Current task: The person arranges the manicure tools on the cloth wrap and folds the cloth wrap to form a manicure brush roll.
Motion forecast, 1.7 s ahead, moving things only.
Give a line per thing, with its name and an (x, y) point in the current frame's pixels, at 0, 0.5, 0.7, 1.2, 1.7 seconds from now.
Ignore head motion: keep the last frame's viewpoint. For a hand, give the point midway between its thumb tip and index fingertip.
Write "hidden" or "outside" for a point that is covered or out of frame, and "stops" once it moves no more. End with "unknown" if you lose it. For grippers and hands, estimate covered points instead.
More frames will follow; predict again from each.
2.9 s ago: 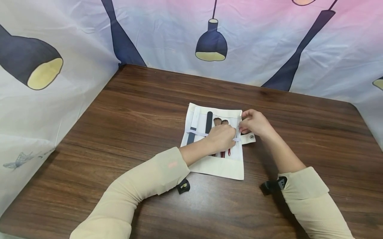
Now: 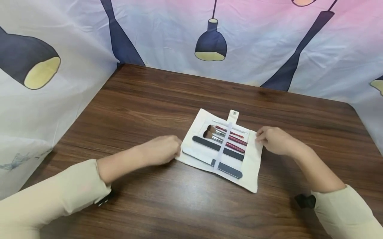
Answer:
white cloth tool wrap: (221, 150) (225, 152) (225, 152) (226, 150) (226, 143)
left hand: (169, 156) (178, 178) (179, 177) (181, 165) (186, 140)
right hand: (254, 142) (255, 149) (253, 181) (258, 177) (258, 153)

